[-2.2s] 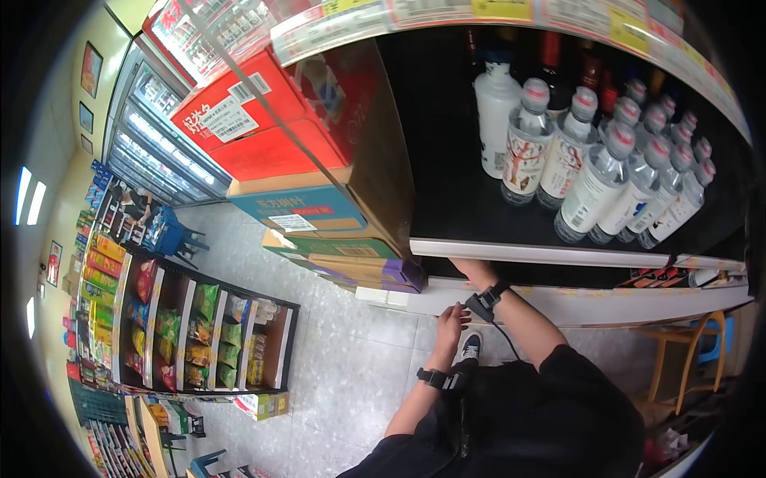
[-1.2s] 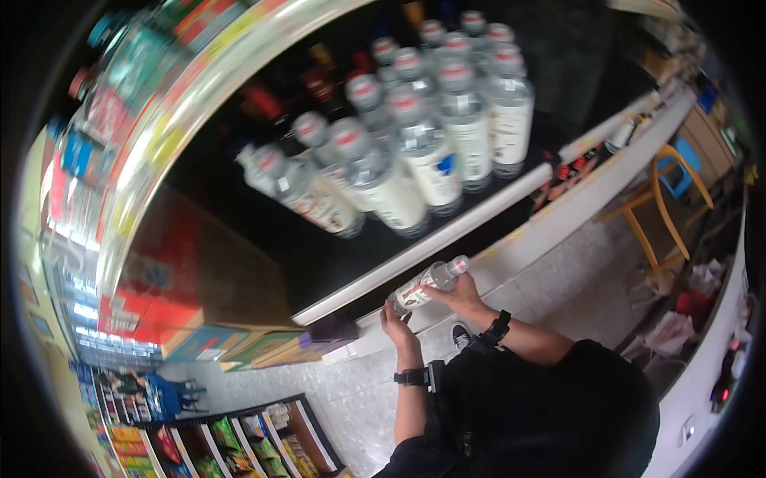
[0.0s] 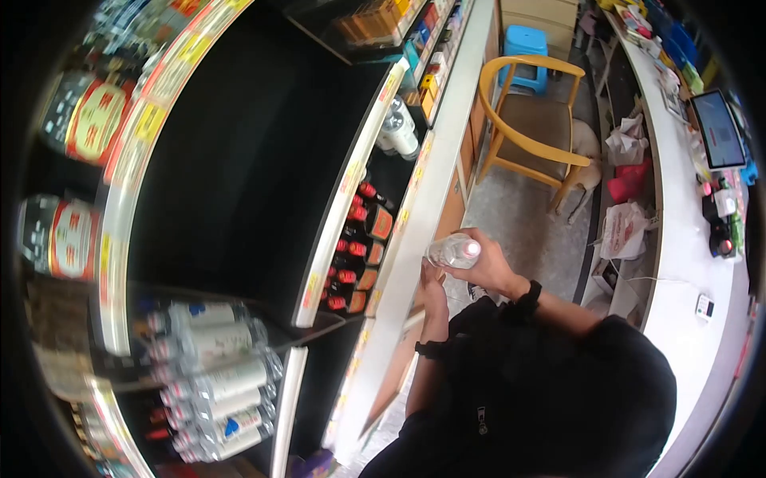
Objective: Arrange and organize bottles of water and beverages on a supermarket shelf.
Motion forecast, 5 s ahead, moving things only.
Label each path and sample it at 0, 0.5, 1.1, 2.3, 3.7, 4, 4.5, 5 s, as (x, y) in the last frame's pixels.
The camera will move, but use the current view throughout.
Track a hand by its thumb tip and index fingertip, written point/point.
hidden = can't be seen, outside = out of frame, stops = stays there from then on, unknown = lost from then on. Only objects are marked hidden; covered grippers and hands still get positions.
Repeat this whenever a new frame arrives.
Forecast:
clear water bottle with red-patterned label: (452, 251) (394, 167) (383, 153) hidden (373, 157) stops
left hand: (424, 262)/(426, 259) (382, 192)/(388, 185) (373, 172)/(379, 165) (374, 159)/(384, 157) (476, 320)/(478, 319) (448, 360)/(452, 355) (347, 424)/(355, 416) (321, 434)/(328, 428)
right hand: (449, 267)/(460, 237) (390, 177)/(399, 150) (379, 155)/(383, 135) (386, 161)/(386, 161) (484, 302)/(482, 301) (457, 341)/(456, 339) (324, 418)/(315, 407) (297, 415)/(298, 409)

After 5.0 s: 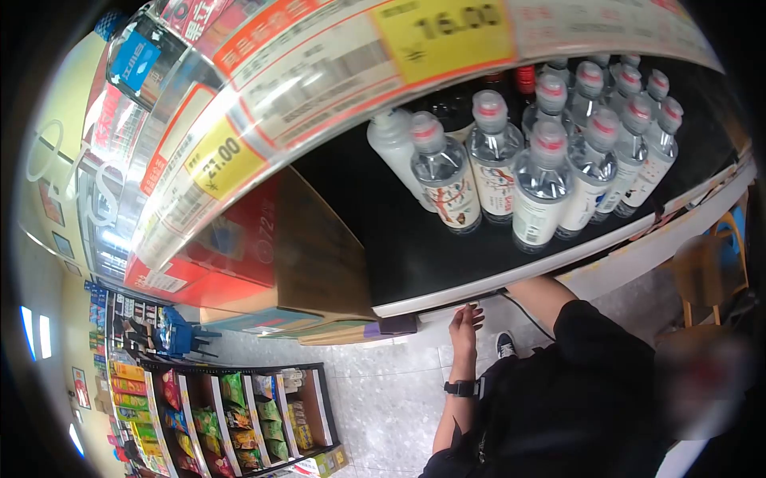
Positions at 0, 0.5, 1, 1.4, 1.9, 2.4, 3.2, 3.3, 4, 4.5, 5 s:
clear water bottle with white label: hidden hidden (560, 277) (641, 315) (698, 291) (712, 209) hidden hidden hidden hidden (682, 190)
left hand: (466, 307)/(474, 308) (466, 300)/(475, 301) (496, 291)/(499, 287) (588, 317)/(586, 318) (667, 283)/(662, 288) (694, 210)/(692, 217) (684, 203)/(680, 213) (686, 205)/(682, 216) (684, 230)/(681, 239) (686, 267)/(682, 275) (646, 322)/(642, 325)
right hand: (453, 265)/(457, 260) (479, 269)/(484, 267) (553, 281)/(565, 268) (642, 325)/(656, 305) (698, 296)/(709, 287) (710, 216)/(720, 208) (685, 189)/(685, 190) (684, 190)/(684, 190) (689, 216)/(692, 208) (687, 273)/(688, 267) (662, 324)/(661, 320)

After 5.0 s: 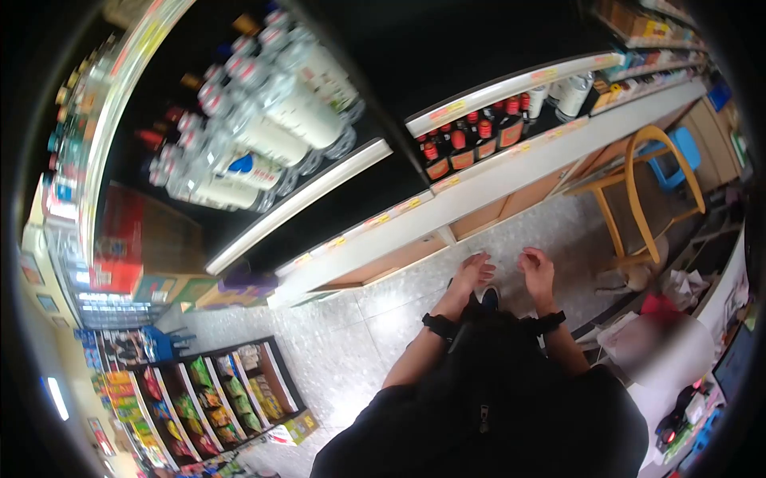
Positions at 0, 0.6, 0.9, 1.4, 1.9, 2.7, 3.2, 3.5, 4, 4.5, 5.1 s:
clear water bottle with plant-picture label: hidden hidden hidden hidden (296, 238) (495, 300) (536, 275) (550, 229) (586, 127) (583, 100) (576, 102)
left hand: (483, 253)/(489, 258) (320, 265)/(332, 263) (291, 275)/(303, 272) (286, 275)/(298, 272) (288, 252)/(299, 251) (457, 271)/(460, 271) (496, 259)/(499, 267) (518, 215)/(519, 224) (552, 130)/(552, 135) (555, 104)/(557, 111) (552, 104)/(558, 108)
right hand: (521, 256)/(522, 251) (323, 246)/(326, 226) (273, 241)/(278, 231) (269, 236)/(274, 226) (293, 249)/(302, 228) (488, 307)/(513, 285) (533, 284)/(553, 269) (551, 229)/(572, 219) (574, 135)/(597, 128) (573, 100)/(585, 93) (567, 99)/(574, 94)

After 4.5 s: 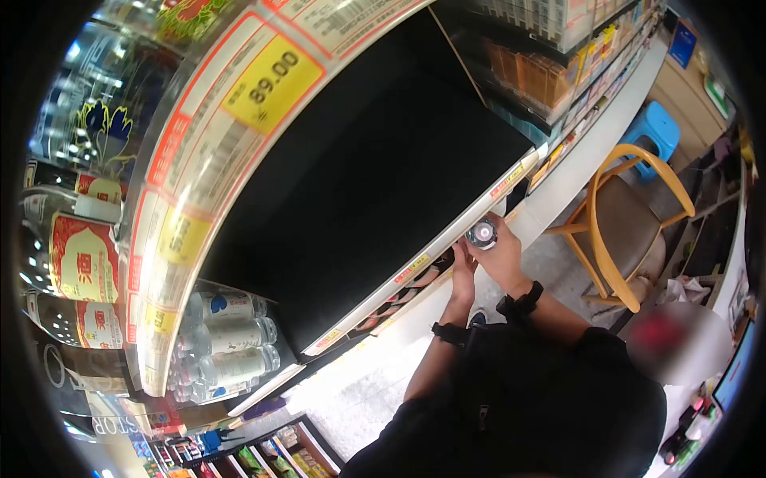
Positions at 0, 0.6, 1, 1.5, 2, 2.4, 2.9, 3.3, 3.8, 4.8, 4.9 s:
clear water bottle with plant-picture label: (482, 233) (476, 232) (469, 237) (460, 244) (452, 251) (452, 251) (452, 251) hidden hidden hidden hidden
water bottle with colorful illustrated label: (230, 367) (230, 367) (230, 367) (230, 367) (230, 367) (230, 367) (230, 367) (230, 367) (232, 358) (287, 439) (301, 445)
left hand: (451, 243)/(466, 231) (451, 239)/(466, 229) (440, 258)/(457, 255) (408, 316)/(423, 315) (409, 352)/(422, 356) (439, 392)/(448, 391) (359, 394)/(370, 391) (295, 397)/(302, 397) (268, 400)/(268, 403) (280, 428)/(266, 403) (291, 430)/(275, 404)
right hand: (469, 238)/(486, 215) (464, 232)/(476, 215) (470, 239)/(482, 220) (447, 294)/(451, 280) (456, 346)/(458, 337) (484, 379)/(486, 372) (366, 402)/(364, 391) (258, 401)/(243, 388) (251, 372)/(241, 356) (283, 421)/(275, 424) (295, 422)/(289, 426)

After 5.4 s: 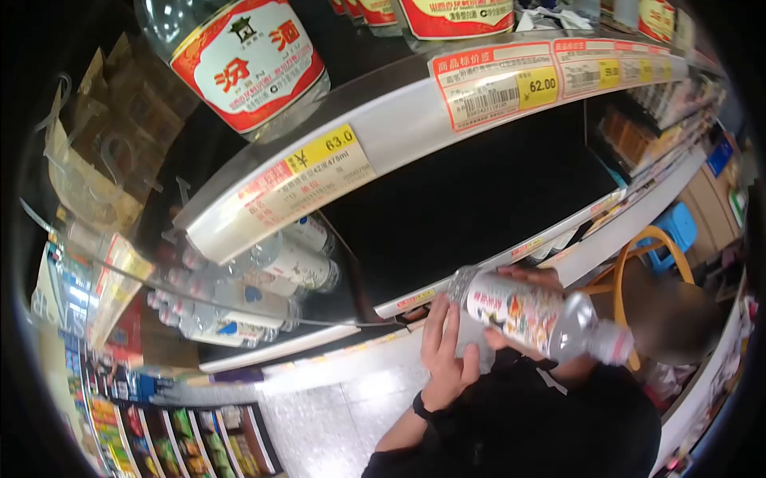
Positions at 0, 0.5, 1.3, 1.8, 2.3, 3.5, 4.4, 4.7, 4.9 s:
water bottle with colorful illustrated label: (533, 315) (426, 215) (341, 155) (337, 142) hidden hidden hidden (345, 164) (345, 164)
water bottle with green illustrated label: (244, 297) (244, 297) (244, 297) (244, 297) (244, 297) (239, 298) (259, 296) (266, 352) (306, 391)
left hand: (472, 334)/(454, 296) (419, 280)/(403, 249) (326, 194)/(352, 184) (353, 217)/(357, 200) (388, 332)/(386, 325) (260, 358)/(271, 353) (256, 345)/(251, 323) (261, 370)/(256, 338) (292, 406)/(281, 370)
right hand: (479, 327)/(508, 263) (405, 250)/(417, 203) (334, 182)/(347, 148) (335, 182)/(355, 145) (404, 283)/(418, 254) (254, 334)/(256, 297) (267, 326)/(274, 291) (272, 348)/(273, 316) (307, 372)/(306, 343)

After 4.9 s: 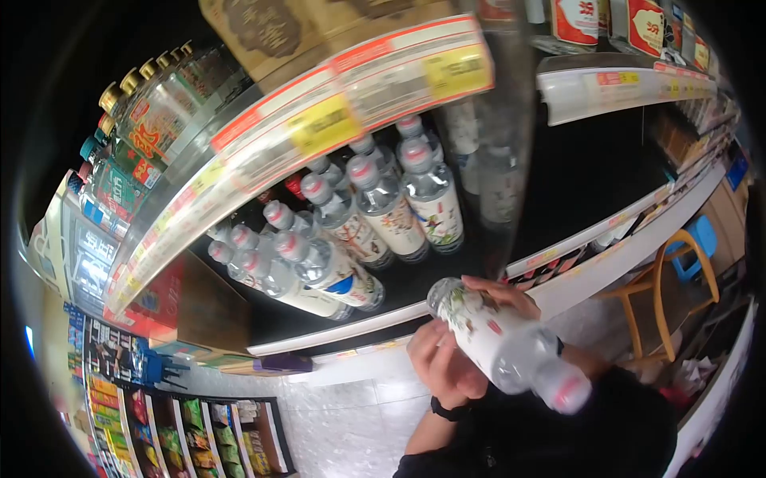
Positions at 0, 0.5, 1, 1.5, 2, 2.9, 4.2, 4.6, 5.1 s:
water bottle with green illustrated label: (503, 341) (646, 237) (561, 176) (529, 167) (491, 142) (522, 143) stops
water bottle with blue illustrated label: (332, 272) (332, 272) (332, 272) (332, 272) (332, 272) (332, 272) (332, 269) (366, 274) (602, 349)
left hand: (470, 371)/(449, 330) (633, 276)/(601, 234) (572, 226)/(540, 202) (553, 214)/(517, 206) (514, 165)/(478, 172) (597, 207)/(586, 192) (350, 346)/(359, 336) (351, 344)/(359, 330) (538, 382)/(534, 351)
right hand: (474, 331)/(483, 291) (613, 243)/(616, 204) (550, 219)/(555, 186) (537, 203)/(537, 173) (501, 163)/(504, 151) (584, 203)/(566, 174) (331, 318)/(338, 257) (347, 320)/(357, 274) (565, 352)/(572, 292)

